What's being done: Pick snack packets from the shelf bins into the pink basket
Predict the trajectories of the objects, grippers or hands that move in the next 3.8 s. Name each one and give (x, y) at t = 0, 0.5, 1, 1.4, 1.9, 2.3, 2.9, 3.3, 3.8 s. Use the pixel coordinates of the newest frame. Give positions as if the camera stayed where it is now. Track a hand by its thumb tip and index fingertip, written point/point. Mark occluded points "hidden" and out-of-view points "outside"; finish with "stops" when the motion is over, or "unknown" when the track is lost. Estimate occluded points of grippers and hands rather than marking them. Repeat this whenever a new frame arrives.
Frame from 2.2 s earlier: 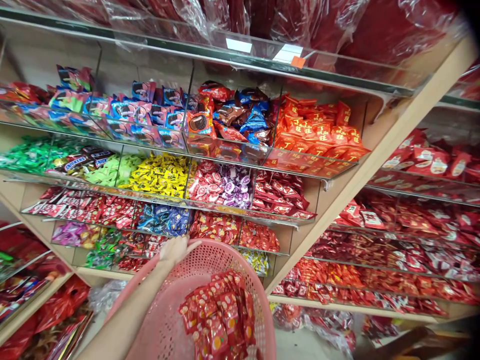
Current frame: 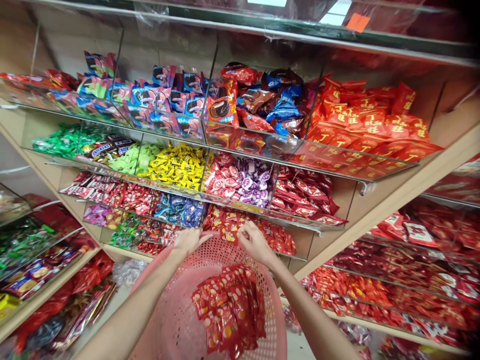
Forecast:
small red snack packet: (235, 238) (205, 268) stops
small red snack packet: hidden hidden hidden hidden hidden (244, 225) (229, 236) (225, 253) (229, 267)
right hand: (240, 234)/(240, 238) (215, 260)/(216, 266) (222, 257)/(218, 259) (244, 227)/(242, 227) (246, 227)/(244, 231) (246, 225)/(245, 228) (240, 254)/(233, 248) (238, 254)/(235, 256) (237, 259)/(232, 254)

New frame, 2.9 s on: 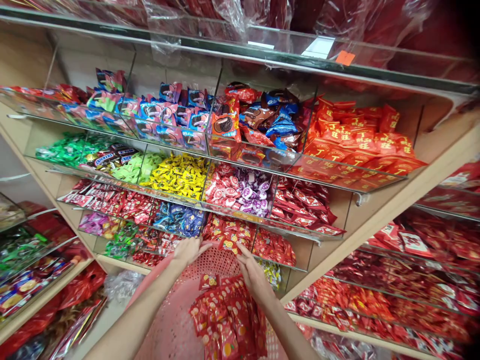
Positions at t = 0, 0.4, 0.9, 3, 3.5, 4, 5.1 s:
pink perforated plastic basket: (209, 312) (208, 315) (207, 317) (208, 320) (208, 321) (209, 318) (209, 322)
small red snack packet: (230, 246) (226, 263) (230, 278) hidden hidden hidden hidden

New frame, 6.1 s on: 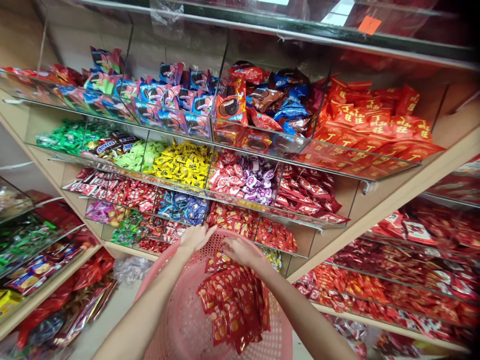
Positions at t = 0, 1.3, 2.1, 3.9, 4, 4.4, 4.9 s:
pink perforated plastic basket: (214, 302) (214, 300) (216, 302) (205, 304) (202, 303) (198, 304) (202, 300)
small red snack packet: (212, 265) (212, 265) (197, 269) (195, 273) stops
left hand: (216, 228)/(206, 233) (216, 228)/(206, 233) (212, 223)/(204, 235) (216, 233)/(201, 234) (213, 234)/(198, 235) (210, 236)/(197, 236) (214, 235)/(203, 236)
right hand: (228, 250)/(224, 245) (236, 234)/(234, 233) (208, 268)/(203, 267) (233, 238)/(229, 236) (230, 239)/(226, 238) (227, 240)/(226, 237) (234, 229)/(233, 239)

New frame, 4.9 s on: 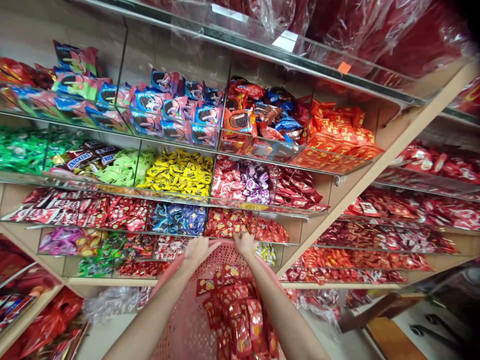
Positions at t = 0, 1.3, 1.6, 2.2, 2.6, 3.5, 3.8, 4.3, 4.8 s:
small red snack packet: (239, 231) (222, 261) (213, 273) (204, 274) (206, 274) (210, 273) stops
small red snack packet: hidden hidden hidden hidden hidden hidden (242, 231) (230, 272) (230, 276)
right hand: (236, 233)/(237, 242) (226, 253)/(226, 258) (213, 265)/(212, 270) (196, 293)/(202, 276) (211, 281)/(204, 268) unknown

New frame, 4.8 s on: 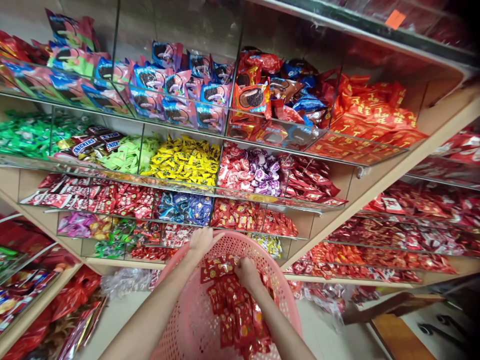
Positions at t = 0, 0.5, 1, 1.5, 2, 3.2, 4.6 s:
small red snack packet: hidden hidden (248, 218) (236, 239) hidden (218, 259) (218, 259)
right hand: (242, 267)/(238, 272) (248, 223)/(243, 217) (248, 218)/(245, 217) (246, 235)/(244, 239) unknown

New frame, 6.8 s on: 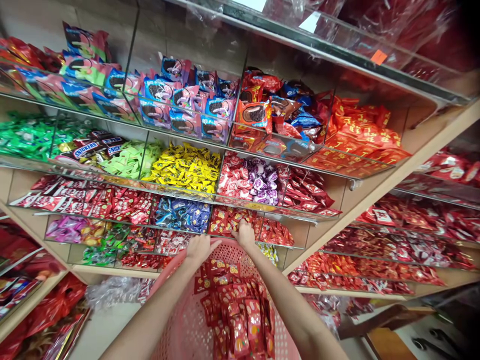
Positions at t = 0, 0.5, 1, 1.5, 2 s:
small red snack packet: hidden hidden hidden (233, 227) (234, 259)
right hand: (232, 229)/(239, 225) (237, 226)/(236, 222) (234, 236)/(229, 226) (230, 231)/(231, 227) (233, 260)/(233, 261)

